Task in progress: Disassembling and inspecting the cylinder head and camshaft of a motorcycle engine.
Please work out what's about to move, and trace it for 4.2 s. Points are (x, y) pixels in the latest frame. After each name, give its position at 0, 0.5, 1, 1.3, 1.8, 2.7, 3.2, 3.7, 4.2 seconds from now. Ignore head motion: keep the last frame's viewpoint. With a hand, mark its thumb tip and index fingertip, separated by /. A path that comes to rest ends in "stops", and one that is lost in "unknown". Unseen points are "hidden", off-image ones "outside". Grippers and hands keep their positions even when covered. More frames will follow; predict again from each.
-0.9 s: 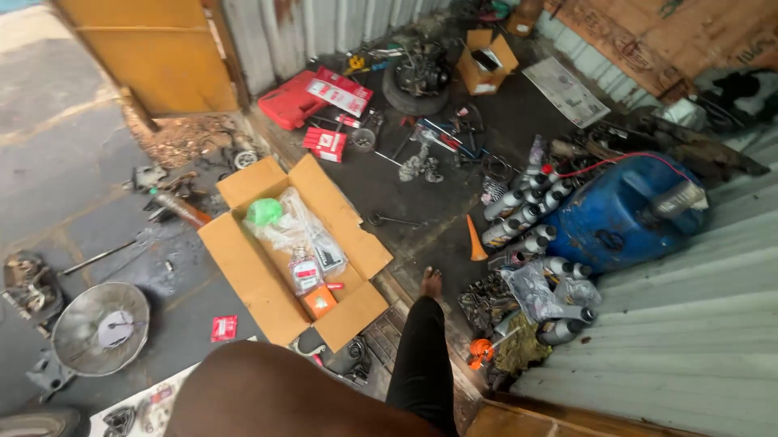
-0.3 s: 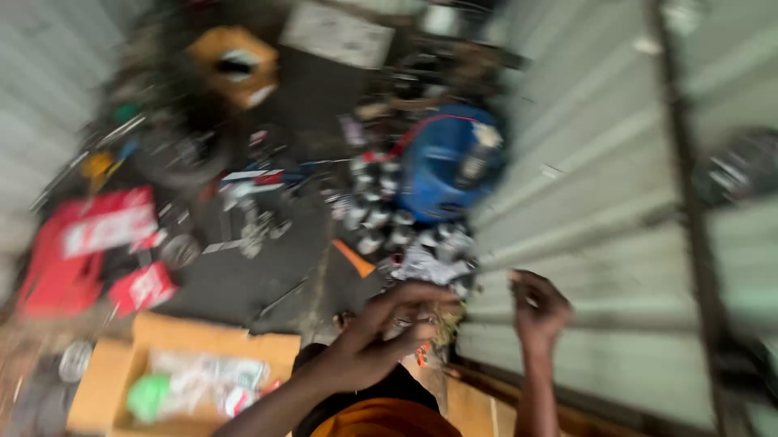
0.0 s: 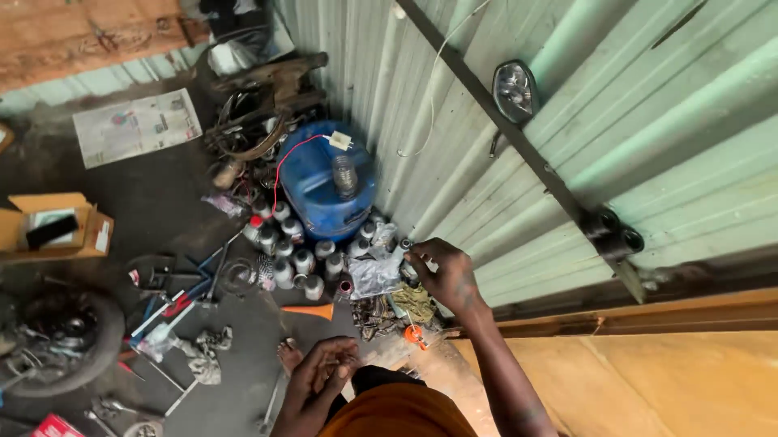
small silver metal part: (326, 369) (315, 277) (365, 223) (382, 212) (356, 269) hidden hidden hidden hidden
left hand: (351, 359)/(355, 340) (340, 272)/(334, 261) (395, 218)/(382, 200) (420, 203)/(404, 177) (404, 261)/(380, 240) (402, 184)/(406, 140) (473, 177)/(459, 138) (485, 154)/(471, 119) (342, 169)/(337, 157)
right hand: (417, 253)/(419, 247) (433, 248)/(437, 236) (471, 225)/(477, 208) (495, 223)/(498, 202) (496, 227)/(498, 204) (651, 147)/(508, 153) (581, 134)/(461, 148) (554, 133)/(470, 146) (502, 146)/(483, 155)

